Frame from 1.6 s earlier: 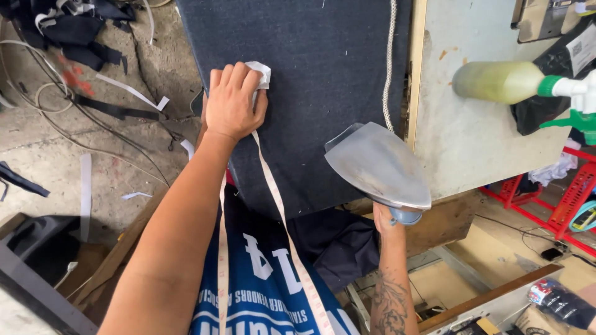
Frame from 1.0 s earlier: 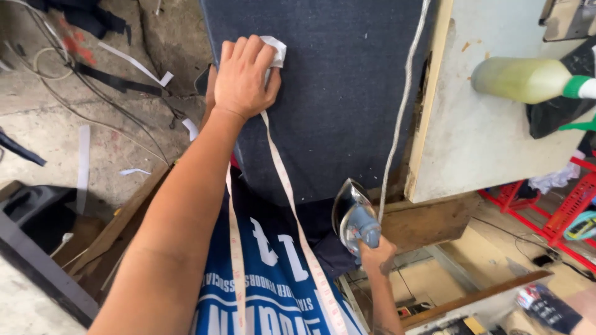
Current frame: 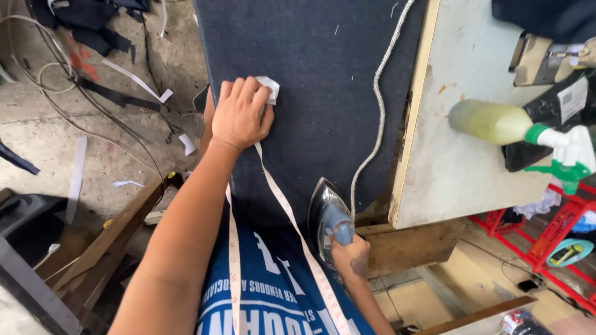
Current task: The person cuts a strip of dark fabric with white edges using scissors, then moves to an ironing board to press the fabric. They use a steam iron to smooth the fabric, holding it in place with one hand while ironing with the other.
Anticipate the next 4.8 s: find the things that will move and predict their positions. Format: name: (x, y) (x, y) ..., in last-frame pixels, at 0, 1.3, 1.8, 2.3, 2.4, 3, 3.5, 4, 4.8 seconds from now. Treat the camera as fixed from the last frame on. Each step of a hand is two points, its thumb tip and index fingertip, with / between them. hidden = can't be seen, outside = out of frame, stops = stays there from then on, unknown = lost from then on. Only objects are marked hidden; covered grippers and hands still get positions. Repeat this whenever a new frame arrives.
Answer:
blue steam iron: (331, 220) hidden (324, 182) (351, 210) (356, 209) (344, 227) (345, 248) (341, 242) (355, 189)

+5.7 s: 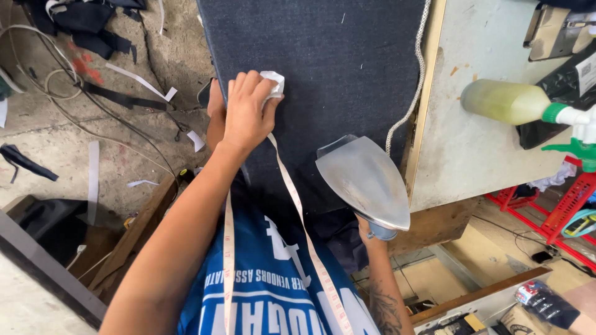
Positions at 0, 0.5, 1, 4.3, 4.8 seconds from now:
blue steam iron: (365, 184) (365, 184) (378, 201) (355, 207) (355, 207)
small crumpled white cloth: (273, 84) (312, 146) (396, 177) hidden hidden
left hand: (277, 96)/(274, 92) (315, 145)/(325, 140) (393, 177)/(388, 175) unknown
right hand: (378, 215)/(382, 200) (374, 221)/(382, 207) (378, 233)/(390, 219) (317, 246)/(331, 240) (288, 215)/(289, 206)

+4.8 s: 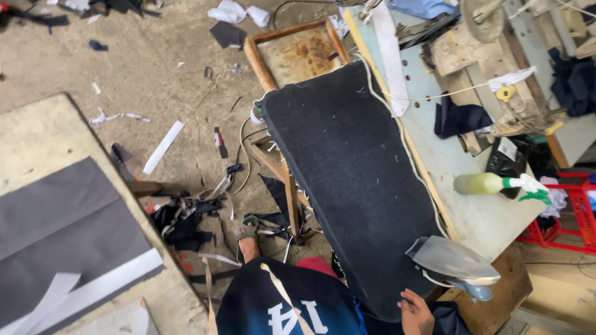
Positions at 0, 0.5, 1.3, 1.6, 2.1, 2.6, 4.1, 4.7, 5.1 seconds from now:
dark grey fabric panel with white edge: (65, 240) (65, 240) (36, 256) (62, 244) (88, 237) (284, 182) (317, 189) (327, 177) (327, 177)
long white interfacing strip: (51, 300) (51, 300) (51, 300) (51, 300) outside (241, 222) (274, 97) (336, 180) (330, 178)
right hand: (404, 302)/(400, 295) (334, 242)/(329, 236) (166, 270)/(163, 268) (179, 251)/(195, 223) (207, 233)/(206, 215) (374, 206)/(383, 181) (376, 237)/(377, 239) (387, 187)/(384, 186) (392, 209)/(395, 215)

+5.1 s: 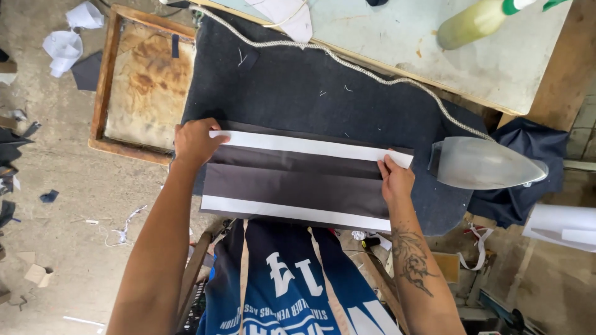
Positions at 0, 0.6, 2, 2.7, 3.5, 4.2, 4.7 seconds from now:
blue steam iron: (487, 164) (487, 164) (487, 164) (487, 164) (487, 164) (492, 159) (511, 164)
long white interfacing strip: (309, 147) (305, 148) (295, 160) (318, 159) (349, 155) (459, 181) (459, 181)
left hand: (226, 139)/(219, 133) (210, 138)/(204, 130) (200, 191)/(187, 182) (259, 172)/(264, 153) (383, 200)/(394, 181) (394, 185)/(400, 169) (395, 185)/(400, 170)
right hand: (386, 154)/(395, 150) (395, 163)/(397, 163) (391, 177)/(398, 173) (395, 174)/(400, 174) (395, 173)/(398, 180) (485, 161)/(500, 146) (498, 164)/(512, 164)

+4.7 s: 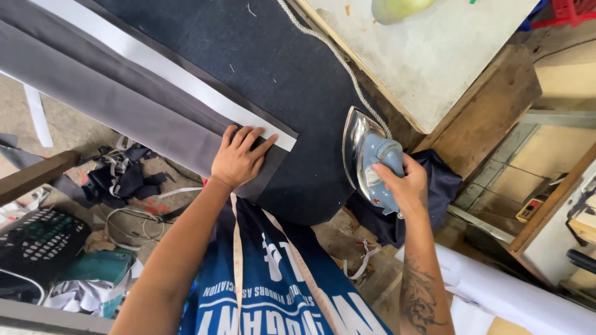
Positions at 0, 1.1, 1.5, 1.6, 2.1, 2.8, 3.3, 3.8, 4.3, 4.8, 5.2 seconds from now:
blue steam iron: (373, 161) (367, 183) (367, 183) (368, 183) (372, 183) (370, 183) (369, 184) (350, 176) (323, 174) (326, 169) (322, 165)
right hand: (371, 165)/(385, 171) (382, 163)/(379, 191) (386, 168)/(380, 185) (388, 167)/(379, 184) (395, 165)/(387, 186) (389, 166)/(382, 188) (387, 164)/(383, 189) (356, 193)/(369, 192) (332, 185)/(351, 188) (333, 182)/(352, 185) (328, 179)/(347, 178)

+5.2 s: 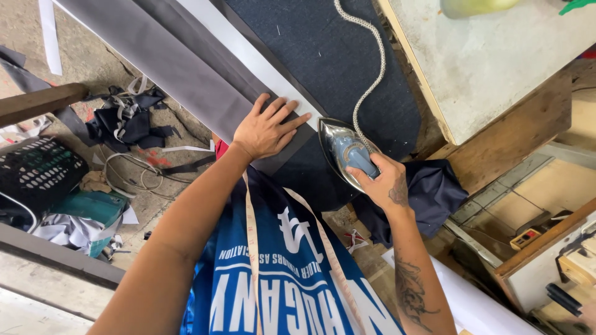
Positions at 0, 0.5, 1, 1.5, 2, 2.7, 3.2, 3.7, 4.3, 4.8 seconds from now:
blue steam iron: (350, 154) (350, 153) (347, 144) (349, 144) (347, 143) (332, 128) (324, 119) (313, 109) (300, 96) (291, 87)
left hand: (297, 130)/(311, 114) (295, 130)/(306, 115) (291, 126)/(300, 113) (289, 125)/(297, 113) (288, 125)/(297, 112) (266, 94)/(271, 79) (262, 95)/(272, 78) (215, 34)/(201, 23) outside/(179, 4) outside
right hand: (350, 169)/(370, 173) (361, 170)/(386, 151) (349, 159)/(370, 165) (347, 159)/(368, 151) (345, 160)/(366, 150) (329, 144)/(351, 134) (320, 135)/(341, 125) (312, 124)/(330, 122) (299, 112)/(317, 107) (289, 103)/(310, 103)

